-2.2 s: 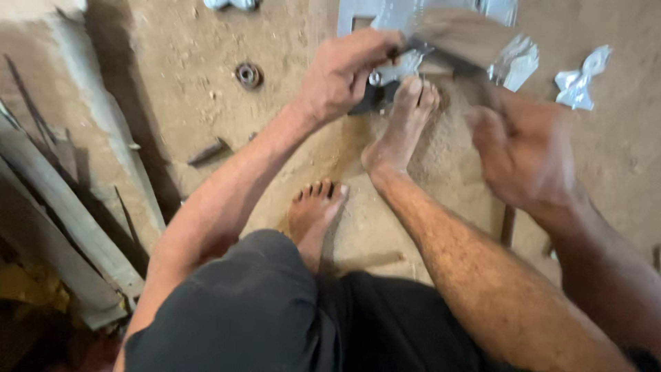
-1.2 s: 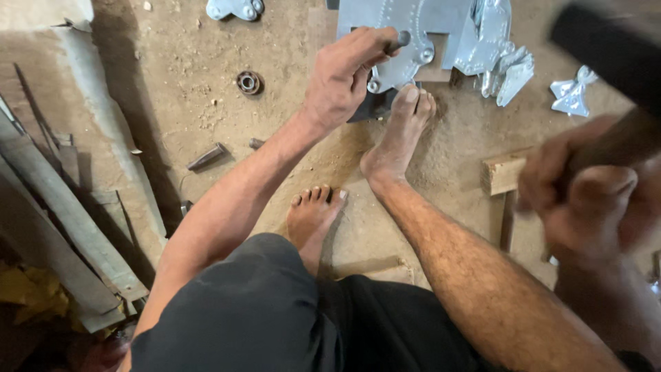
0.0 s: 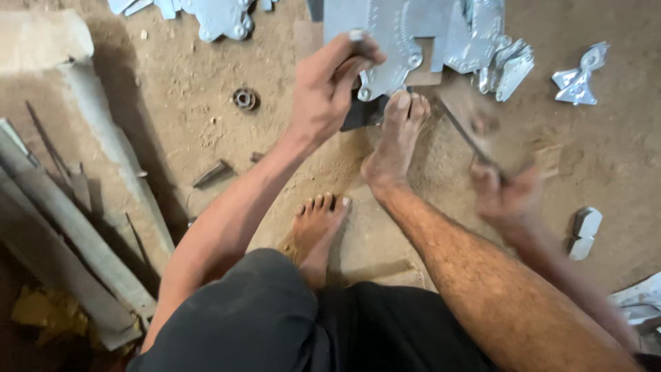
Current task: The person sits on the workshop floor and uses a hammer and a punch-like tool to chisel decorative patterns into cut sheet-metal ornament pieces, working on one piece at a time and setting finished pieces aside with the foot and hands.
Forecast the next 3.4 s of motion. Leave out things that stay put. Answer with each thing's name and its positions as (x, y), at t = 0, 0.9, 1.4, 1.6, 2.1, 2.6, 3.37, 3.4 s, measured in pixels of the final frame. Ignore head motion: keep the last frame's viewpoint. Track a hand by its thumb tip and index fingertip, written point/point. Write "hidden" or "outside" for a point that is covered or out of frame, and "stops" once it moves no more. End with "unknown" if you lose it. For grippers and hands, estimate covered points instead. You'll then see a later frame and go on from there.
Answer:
metal-headed hammer: (470, 134) (434, 164) stops
thin steel punch: (360, 45) (324, 186) stops
wooden mallet: (539, 165) (532, 158) outside outside outside outside outside outside
cut sheet-metal ornament plate: (395, 31) (388, 5) outside outside (328, 2) outside outside outside
left hand: (357, 63)/(370, 50) (331, 10)/(325, 5) (315, 3)/outside outside outside outside outside outside
right hand: (385, 136)/(405, 96) (520, 191)/(525, 196) (484, 86)/(490, 76) (430, 37)/outside (420, 84)/(435, 50) (502, 98)/(493, 79) (403, 46)/(418, 6) (397, 43)/(412, 5)

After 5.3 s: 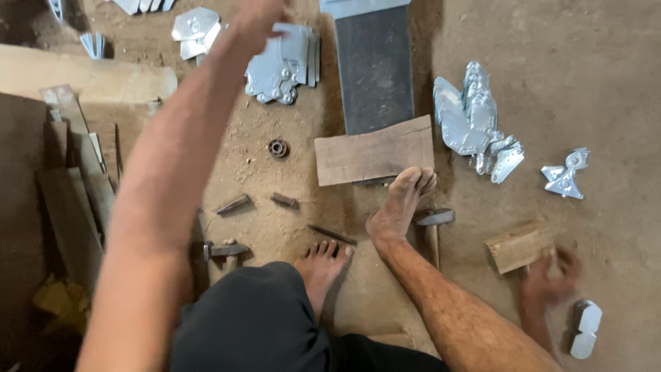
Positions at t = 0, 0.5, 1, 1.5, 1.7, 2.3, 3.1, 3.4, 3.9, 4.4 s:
metal-headed hammer: (433, 229) (433, 229) (433, 229) (433, 229) (433, 229) (439, 231) (457, 169) (406, 147) (447, 172) (424, 113)
thin steel punch: (333, 235) (333, 235) (333, 235) (333, 235) (333, 235) (347, 240) (341, 98) (338, 96) (360, 112) (375, 115)
cut sheet-metal ornament plate: (364, 6) outside (377, 124) (386, 133) (387, 137) (384, 143) stops
brown rectangular backing sheet: (374, 153) (374, 153) (374, 153) (389, 162) (389, 163) (380, 155) stops
left hand: outside outside (338, 138)/(333, 147) (356, 177)/(354, 128) (354, 181)/(352, 134) (347, 244)/(353, 228) (346, 108)/(349, 94) (347, 101)/(343, 77) (362, 122)/(372, 105) (361, 128)/(373, 109)
right hand: (446, 201)/(468, 187) (473, 163)/(482, 154) (446, 133)/(440, 123) (417, 130)/(425, 104) (419, 136)/(425, 112) (390, 199)/(410, 175) (458, 206)/(463, 206) (419, 191)/(426, 181) (457, 215)/(462, 227) (441, 159)/(464, 168)

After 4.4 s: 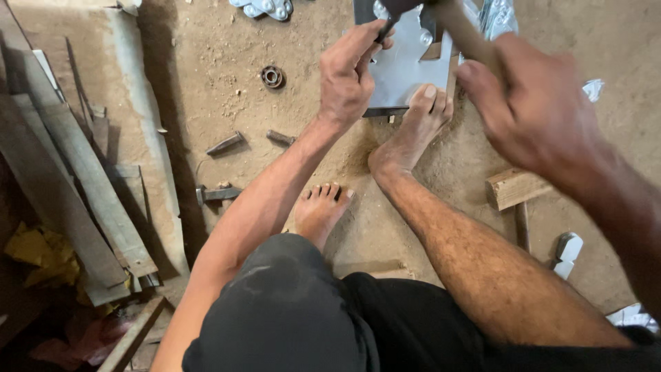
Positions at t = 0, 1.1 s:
metal-headed hammer: (449, 19) (473, 33)
left hand: (367, 47)/(384, 20) (369, 55)/(390, 34)
right hand: (469, 73)/(491, 85) (476, 70)/(490, 71)

